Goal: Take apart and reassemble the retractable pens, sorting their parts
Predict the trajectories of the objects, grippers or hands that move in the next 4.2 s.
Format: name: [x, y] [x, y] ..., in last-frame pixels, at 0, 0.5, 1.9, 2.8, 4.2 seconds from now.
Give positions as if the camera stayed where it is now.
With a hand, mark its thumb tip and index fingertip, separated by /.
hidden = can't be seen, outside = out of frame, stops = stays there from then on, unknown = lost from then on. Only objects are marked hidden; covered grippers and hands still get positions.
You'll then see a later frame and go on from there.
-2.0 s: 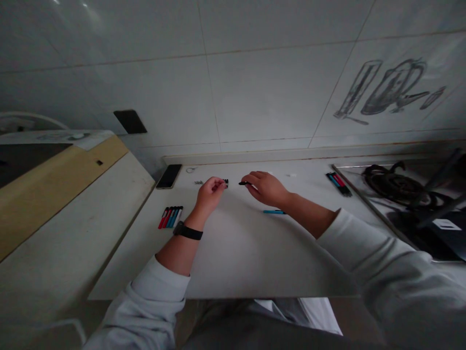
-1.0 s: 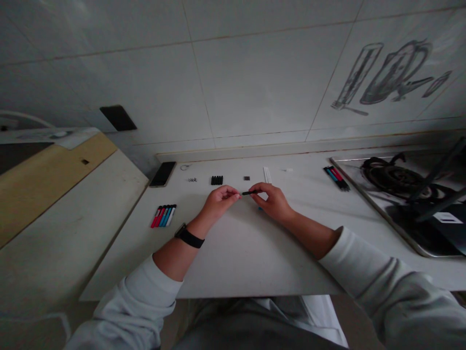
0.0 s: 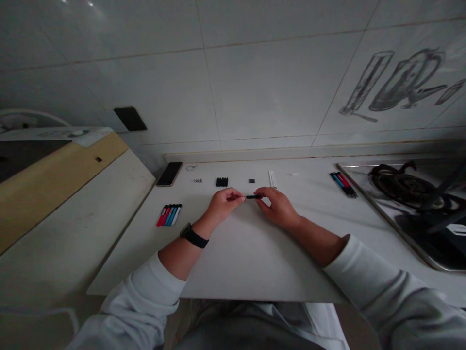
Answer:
right hand: [257, 200]/[253, 195] [257, 199]/[255, 195] [255, 200]/[254, 201] [259, 184]/[255, 182] [253, 194]/[253, 196]

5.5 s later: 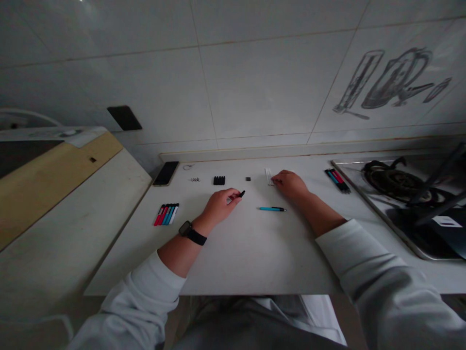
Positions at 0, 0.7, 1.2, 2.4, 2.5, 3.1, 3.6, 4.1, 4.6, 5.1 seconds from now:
black pen grip section: [241, 194] [242, 195] [242, 195] [243, 197] [242, 198] [236, 188] [234, 187] [239, 190] [240, 192] [243, 195]
blue pen barrel: [271, 209] [271, 209] [271, 209] [271, 209] [271, 209] [271, 209] [266, 196] [262, 183] [260, 190] [255, 195]
thin white ink refill: [271, 180] [270, 189] [260, 192] [251, 196] [252, 198] [245, 181] [240, 178] [249, 186] [249, 191] hidden
left hand: [241, 199]/[241, 197] [241, 200]/[242, 198] [239, 199]/[241, 197] [241, 201]/[243, 199] [243, 201]/[245, 199] [234, 192]/[236, 190] [233, 192]/[234, 191] [236, 194]/[238, 192] [236, 195]/[238, 194] [239, 195]/[240, 199]
right hand: [277, 181]/[272, 181] [272, 194]/[271, 196] [265, 191]/[263, 193] [252, 197]/[247, 194] [248, 201]/[246, 196] [260, 185]/[261, 186] [263, 205]/[261, 205] [258, 185]/[259, 184] [256, 191]/[255, 191] [252, 197]/[251, 196]

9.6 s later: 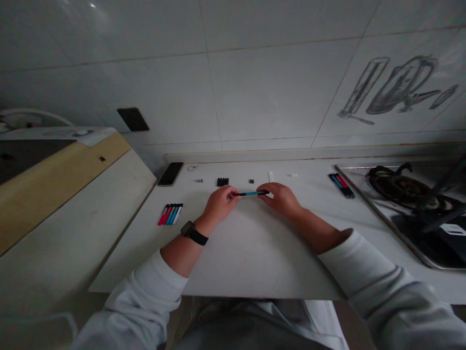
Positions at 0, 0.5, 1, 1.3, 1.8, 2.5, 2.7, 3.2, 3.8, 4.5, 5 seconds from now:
black pen grip section: [241, 194] [255, 211] [259, 218] [245, 198] [259, 203] [268, 196] [271, 195] [302, 177] [330, 175] hidden hidden
blue pen barrel: [256, 193] [269, 205] [275, 225] [258, 189] [264, 186] [273, 181] [276, 180] [312, 163] [324, 175] [332, 183] [331, 184]
silver pen tip: hidden [249, 213] [252, 212] [254, 212] [257, 211] [265, 204] [268, 202] [297, 184] hidden hidden hidden
left hand: [239, 198]/[239, 196] [246, 205]/[246, 207] [257, 220]/[257, 219] [242, 200]/[243, 200] [250, 203]/[249, 206] [244, 199]/[246, 203] [243, 199]/[246, 203] [243, 200]/[244, 204] stops
right hand: [258, 195]/[257, 193] [264, 183]/[265, 183] [265, 183]/[263, 184] [273, 175]/[263, 180] [265, 184]/[269, 174] [274, 176]/[277, 170] [276, 176]/[279, 168] [311, 159]/[316, 151] [333, 178]/[331, 175] [334, 180]/[335, 181] [331, 184]/[337, 182]

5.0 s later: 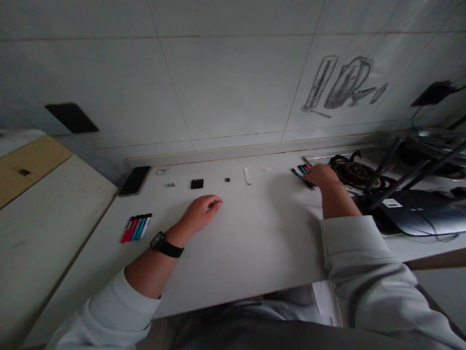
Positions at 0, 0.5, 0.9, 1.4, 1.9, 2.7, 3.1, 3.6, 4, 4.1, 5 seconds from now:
white pen barrel: [146, 227] [146, 227] [146, 227] [146, 227] [146, 227] [146, 227] [146, 227] [146, 227] [144, 228] [144, 228] [213, 210]
left hand: [220, 204]/[222, 205] [220, 204]/[222, 205] [220, 204]/[222, 206] [220, 205]/[222, 206] [220, 205]/[223, 203] [217, 203]/[219, 201] [154, 206]/[151, 208] [150, 222]/[146, 222] [152, 221]/[147, 220] [152, 221]/[147, 220] [220, 213]/[219, 213]

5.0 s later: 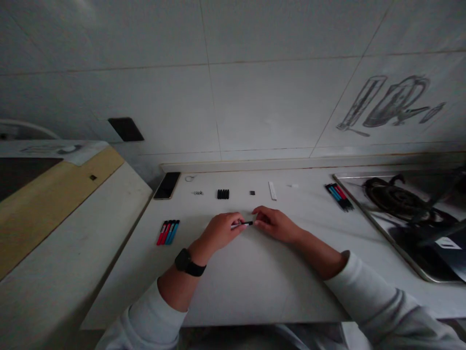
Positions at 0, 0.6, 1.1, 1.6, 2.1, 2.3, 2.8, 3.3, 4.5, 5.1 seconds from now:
white pen barrel: [242, 225] [251, 210] [249, 210] [250, 209] [242, 204] [244, 205] [248, 208] [251, 211] [252, 216] [255, 215]
small white clicker part: hidden hidden hidden hidden hidden hidden hidden [299, 182] [260, 205] [261, 206]
left hand: [246, 227]/[245, 226] [255, 211]/[252, 211] [250, 211]/[249, 211] [250, 211]/[251, 207] [244, 204]/[243, 202] [244, 203]/[242, 201] [249, 206]/[249, 205] [251, 210]/[251, 208] [254, 217]/[256, 213] [255, 216]/[256, 212]
right hand: [256, 223]/[253, 217] [254, 217]/[254, 217] [254, 220]/[254, 221] [253, 218]/[253, 220] [256, 213]/[257, 219] [281, 191]/[279, 190] [297, 187]/[296, 181] [302, 182]/[301, 181] [265, 206]/[260, 206] [262, 207]/[259, 204]

